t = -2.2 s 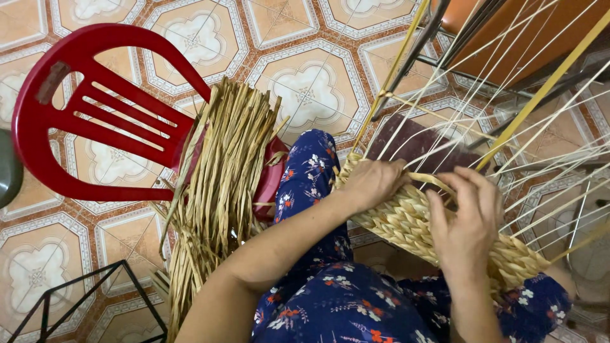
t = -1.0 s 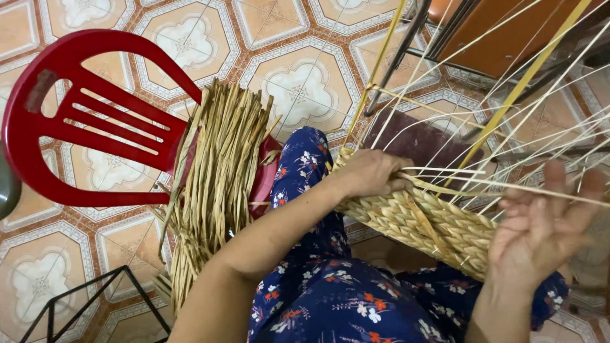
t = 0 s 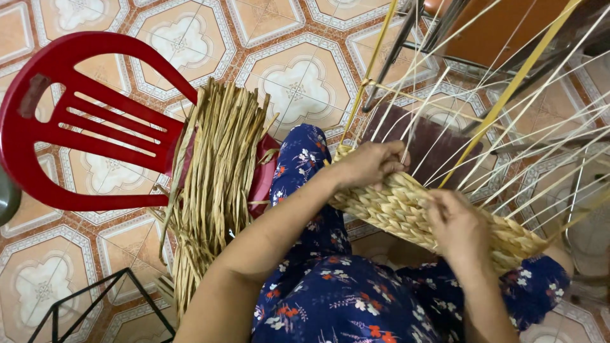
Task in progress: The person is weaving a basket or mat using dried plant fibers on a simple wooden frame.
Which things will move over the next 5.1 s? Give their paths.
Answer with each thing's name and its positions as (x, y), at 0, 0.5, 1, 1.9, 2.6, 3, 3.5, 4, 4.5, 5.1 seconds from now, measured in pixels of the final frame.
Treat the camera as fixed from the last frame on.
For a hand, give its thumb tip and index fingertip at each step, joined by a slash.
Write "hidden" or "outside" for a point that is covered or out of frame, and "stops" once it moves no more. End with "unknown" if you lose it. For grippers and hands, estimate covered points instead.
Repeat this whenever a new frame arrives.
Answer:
dried fiber strand: (421, 191) (450, 174) (469, 203) (418, 195) (461, 185) (463, 190) (451, 212) (459, 213) (511, 261) (503, 265)
left hand: (407, 167)/(405, 166) (409, 177)/(404, 173) (414, 176)/(406, 178) (416, 174)/(420, 172) (420, 182)/(419, 177) (428, 179)/(422, 181) (437, 184)/(437, 186) (430, 189)/(435, 170) (430, 196)/(420, 190) (434, 184)/(425, 185)
right hand: (425, 206)/(428, 200) (427, 179)/(429, 167) (465, 202)/(458, 189) (415, 202)/(418, 199) (437, 186)/(439, 175) (476, 200)/(471, 196) (459, 212)/(467, 214) (436, 227)/(439, 222) (445, 192)/(456, 185) (458, 182)/(456, 167)

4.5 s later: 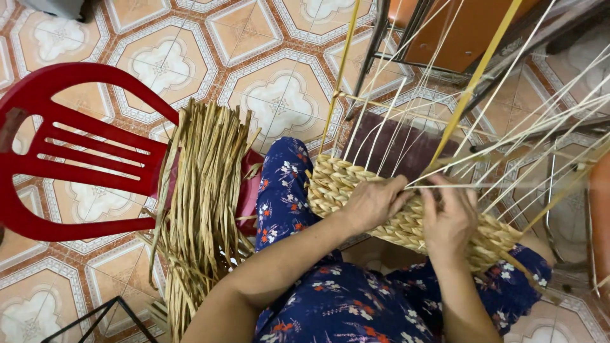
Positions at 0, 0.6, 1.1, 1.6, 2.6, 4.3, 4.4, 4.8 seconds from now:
dried fiber strand: (491, 248) (486, 253) (435, 210) (438, 219) (438, 219) (434, 228) (440, 231) (476, 270)
dried fiber strand: hidden hidden hidden hidden (151, 116) hidden (515, 233) (467, 229)
left hand: (410, 191)/(400, 187) (415, 180)/(407, 182) (412, 171)/(413, 173) (279, 144)/(282, 137) (166, 132)/(169, 127) (392, 197)/(393, 188) (407, 192)/(409, 182) (397, 179)/(396, 185)
right hand: (423, 187)/(432, 178) (436, 175)/(433, 161) (464, 191)/(453, 189) (498, 217)/(488, 218) (501, 215)/(498, 204) unknown

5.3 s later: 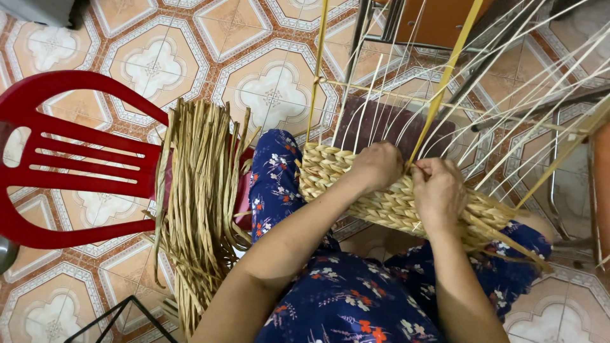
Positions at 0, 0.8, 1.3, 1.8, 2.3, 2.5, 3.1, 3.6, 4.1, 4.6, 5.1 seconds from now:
dried fiber strand: (477, 250) (457, 197) (478, 169) (477, 179) (441, 191) (447, 189) (473, 172) (485, 166) (455, 194) (475, 198) (482, 174)
dried fiber strand: (467, 217) (490, 230) (491, 237) (438, 233) (436, 204) (432, 199) (494, 181) (450, 224) (450, 205) (451, 198) (509, 238)
left hand: (403, 167)/(393, 176) (403, 185)/(416, 169) (403, 182)/(409, 175) (414, 172)/(416, 169) (423, 170)/(428, 170) (422, 168)/(422, 167) (422, 184)/(415, 179) (429, 174)/(429, 172) (435, 172)/(439, 173) (441, 173)/(443, 166) (432, 181)/(432, 182)
right hand: (415, 175)/(419, 173) (430, 211)/(438, 206) (428, 186)/(431, 176) (479, 194)/(475, 189) (458, 196)/(465, 196) (444, 206)/(456, 198) (449, 195)/(446, 185) (493, 175)/(485, 169) (467, 201)/(476, 203) (434, 215)/(444, 215) (494, 193)/(498, 191)

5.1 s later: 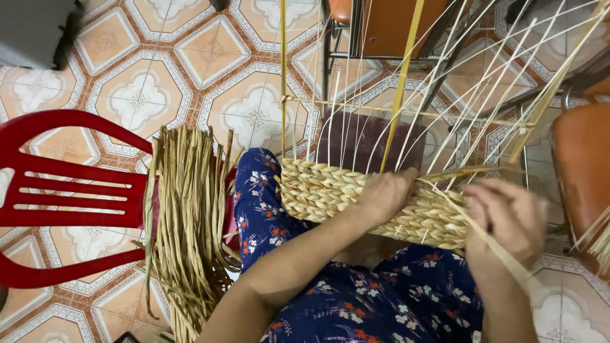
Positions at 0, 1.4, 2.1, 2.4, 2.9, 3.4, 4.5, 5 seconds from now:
dried fiber strand: (457, 173) (453, 194) (489, 178) (471, 170) (455, 197) (461, 193) (490, 181) (464, 192)
dried fiber strand: (481, 233) (439, 203) (442, 202) (444, 203) (449, 221) (450, 212) (461, 204) (457, 202)
left hand: (410, 185)/(410, 186) (419, 179)/(416, 170) (430, 192)/(420, 188) (418, 191)/(421, 192) (423, 183)/(430, 181) (427, 178)/(426, 174) (439, 187)/(441, 186) (445, 190)/(450, 190)
right hand: (460, 192)/(464, 190) (446, 212)/(457, 205) (457, 204)/(457, 197) (446, 180)/(445, 169) (500, 194)/(500, 178) (478, 209)/(496, 206) (483, 180)/(481, 174) (465, 200)/(472, 183)

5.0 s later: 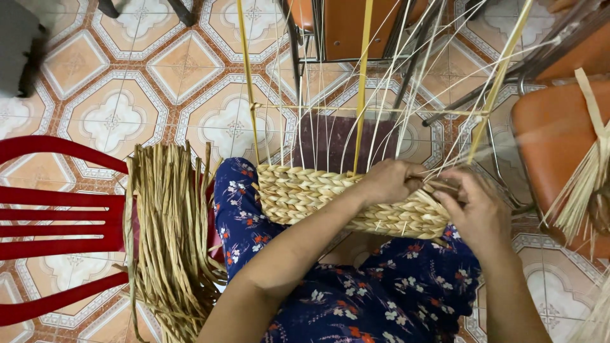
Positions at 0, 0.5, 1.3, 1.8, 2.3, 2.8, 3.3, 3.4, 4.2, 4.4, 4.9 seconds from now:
dried fiber strand: (438, 186) (441, 192) (468, 175) (488, 184) (480, 193) (486, 191) (464, 201) (469, 203) (479, 188) (456, 189) (467, 167)
dried fiber strand: (434, 195) (437, 203) (434, 202) (434, 211) (434, 216) (430, 217) (433, 219) (433, 219) (441, 212) (443, 210) (449, 206)
left hand: (421, 185)/(426, 185) (411, 177)/(410, 172) (422, 189)/(424, 182) (423, 178)/(423, 179) (431, 184)/(427, 185) (434, 193)/(437, 189) (436, 189)/(442, 174) (442, 188)/(442, 174) (438, 181)/(441, 181) (435, 183)/(436, 183) (443, 184)/(442, 185)
right hand: (440, 193)/(445, 176) (453, 202)/(458, 197) (447, 179)/(445, 169) (503, 185)/(484, 180) (544, 205)/(537, 170) (485, 200)/(492, 180) (484, 217)/(484, 216) (485, 216)/(485, 215) (450, 202)/(452, 193) (463, 190)/(466, 187) (475, 189)/(471, 184)

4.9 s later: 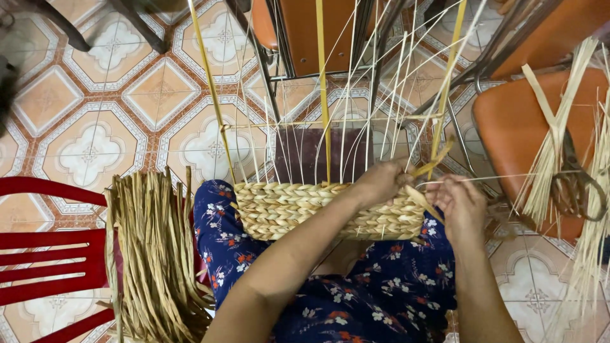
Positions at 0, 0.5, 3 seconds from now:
woven basket on a stick frame: (329, 210) (329, 206) (350, 224)
dried fiber strand: (434, 162) (434, 187) hidden
dried fiber strand: (422, 201) (436, 207) hidden
left hand: (414, 181)/(414, 181) (423, 178)/(423, 175) (240, 237)/(245, 233)

